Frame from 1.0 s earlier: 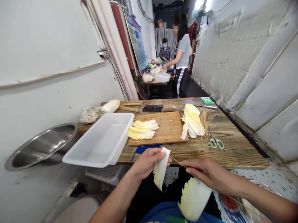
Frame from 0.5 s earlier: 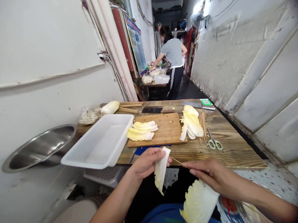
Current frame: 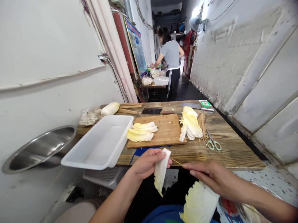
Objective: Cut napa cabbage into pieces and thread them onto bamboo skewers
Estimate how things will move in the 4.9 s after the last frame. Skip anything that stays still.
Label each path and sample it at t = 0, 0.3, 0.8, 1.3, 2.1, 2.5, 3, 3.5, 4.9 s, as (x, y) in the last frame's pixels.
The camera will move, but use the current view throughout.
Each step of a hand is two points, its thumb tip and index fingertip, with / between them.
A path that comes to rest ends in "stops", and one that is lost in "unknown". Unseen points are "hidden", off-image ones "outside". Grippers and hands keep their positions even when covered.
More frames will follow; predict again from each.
bamboo skewer: (198, 173) (197, 172) (196, 172) (196, 172) (195, 172) (196, 173) (195, 171) (189, 176) hidden
narrow napa cabbage piece: (161, 171) (161, 171) (159, 171) (159, 171) (159, 171) (161, 171) (162, 171) (161, 178) (167, 186)
broad napa cabbage leaf: (200, 203) (200, 203) (199, 202) (198, 202) (198, 202) (199, 202) (196, 200) (202, 211) (215, 217)
left hand: (167, 154)/(168, 158) (167, 154)/(169, 159) (165, 153)/(167, 158) (165, 153)/(167, 157) (166, 155)/(168, 159) (169, 158)/(171, 162) (170, 159)/(173, 158) (169, 167)/(174, 167) (176, 178)/(180, 175)
right hand: (190, 172)/(180, 170) (190, 171)/(179, 169) (189, 172)/(177, 169) (188, 172)/(178, 168) (188, 172)/(177, 168) (189, 173)/(178, 169) (186, 169)/(174, 164) (195, 182)/(175, 166) (193, 187)/(174, 175)

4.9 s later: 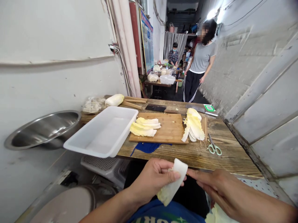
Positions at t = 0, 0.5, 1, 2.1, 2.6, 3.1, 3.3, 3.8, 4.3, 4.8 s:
bamboo skewer: hidden hidden (204, 177) (193, 159) (190, 157) (204, 152) (205, 146) (198, 148) (196, 152) (196, 153)
narrow napa cabbage piece: (173, 182) (174, 183) (164, 170) (180, 161) (177, 165) (185, 152) (191, 143) (186, 144) (184, 148) (184, 149)
broad napa cabbage leaf: (220, 216) (215, 215) (198, 194) (193, 169) (188, 171) (189, 160) (194, 152) (188, 151) (186, 155) (186, 156)
left hand: (184, 175)/(186, 173) (185, 175)/(187, 175) (172, 160)/(173, 161) (189, 157)/(189, 158) (185, 156)/(182, 157) (169, 169)/(170, 164) (157, 158)/(157, 157) (145, 136)/(148, 133) (149, 136)/(151, 130) (147, 127)/(147, 129)
right hand: (199, 186)/(179, 172) (189, 180)/(184, 188) (209, 176)/(213, 187) (209, 167)/(209, 179) (200, 163)/(210, 174) (208, 156)/(211, 167) (210, 154)/(205, 160) (201, 153)/(197, 158) (199, 155)/(194, 162) (199, 157)/(194, 164)

